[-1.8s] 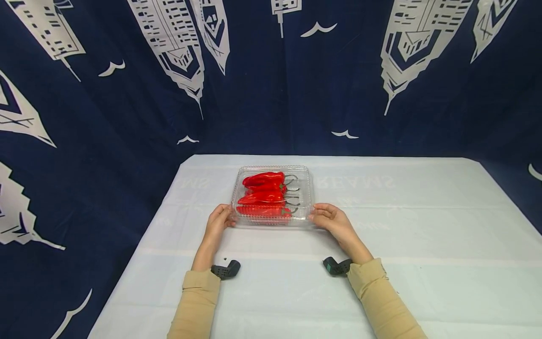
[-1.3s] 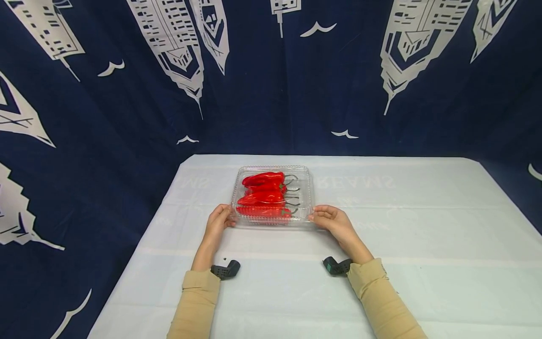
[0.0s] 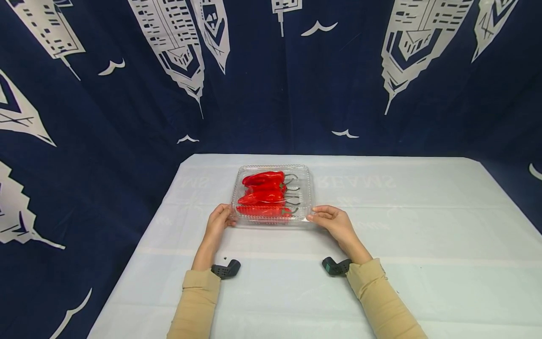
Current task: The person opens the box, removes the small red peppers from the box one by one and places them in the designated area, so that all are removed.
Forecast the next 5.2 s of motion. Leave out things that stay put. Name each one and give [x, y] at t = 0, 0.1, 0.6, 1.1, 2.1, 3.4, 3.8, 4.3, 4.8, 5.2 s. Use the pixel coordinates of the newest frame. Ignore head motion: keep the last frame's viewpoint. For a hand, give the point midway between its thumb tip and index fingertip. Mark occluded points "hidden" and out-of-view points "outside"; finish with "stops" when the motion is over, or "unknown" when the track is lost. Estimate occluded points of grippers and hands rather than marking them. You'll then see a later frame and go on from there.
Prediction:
clear plastic hinged box lid: [272, 192] [272, 192] [272, 192] [272, 192] [272, 191] [272, 186] [271, 181] [271, 174] [271, 168] [271, 163]
right hand: [317, 214] [317, 214] [316, 214] [315, 216] [315, 218] [318, 207] [322, 195] [322, 185] [323, 175] [322, 170]

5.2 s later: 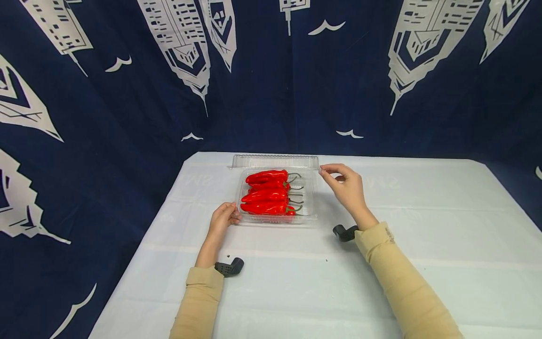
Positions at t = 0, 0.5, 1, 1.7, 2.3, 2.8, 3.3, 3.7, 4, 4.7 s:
clear plastic hinged box lid: [275, 162] [275, 158] [275, 155] [276, 150] [276, 146] [277, 143] [277, 141] [277, 139] stops
right hand: [327, 170] [326, 164] [324, 163] [322, 162] [323, 161] [321, 161] [320, 161] [321, 161] [321, 162] [321, 167]

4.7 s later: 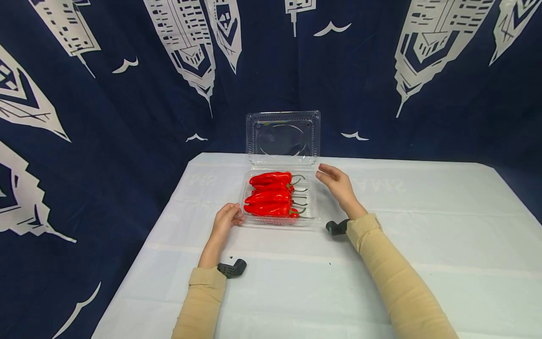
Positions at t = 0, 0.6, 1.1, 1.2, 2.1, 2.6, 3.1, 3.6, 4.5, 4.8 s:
right hand: [325, 169] [325, 176] [317, 184] [315, 187] [298, 201] [295, 206] [292, 209] [292, 210] [287, 212] [289, 208]

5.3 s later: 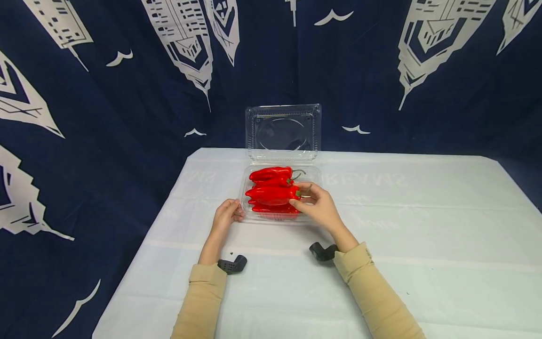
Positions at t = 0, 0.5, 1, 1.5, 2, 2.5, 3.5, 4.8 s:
small red pepper: [278, 195] [294, 190] [310, 189] [325, 187] [336, 186] [342, 189] [340, 197] [340, 205]
right hand: [299, 194] [313, 183] [325, 175] [339, 170] [350, 167] [354, 168] [352, 177] [348, 186]

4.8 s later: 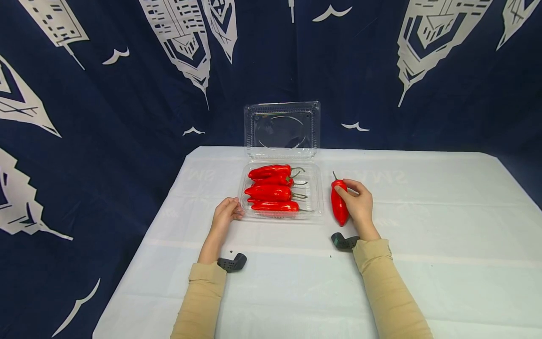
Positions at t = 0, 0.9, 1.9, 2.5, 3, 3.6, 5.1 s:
right hand: [347, 183] [347, 186] [347, 187] [347, 179] [339, 174] [317, 178] [289, 193]

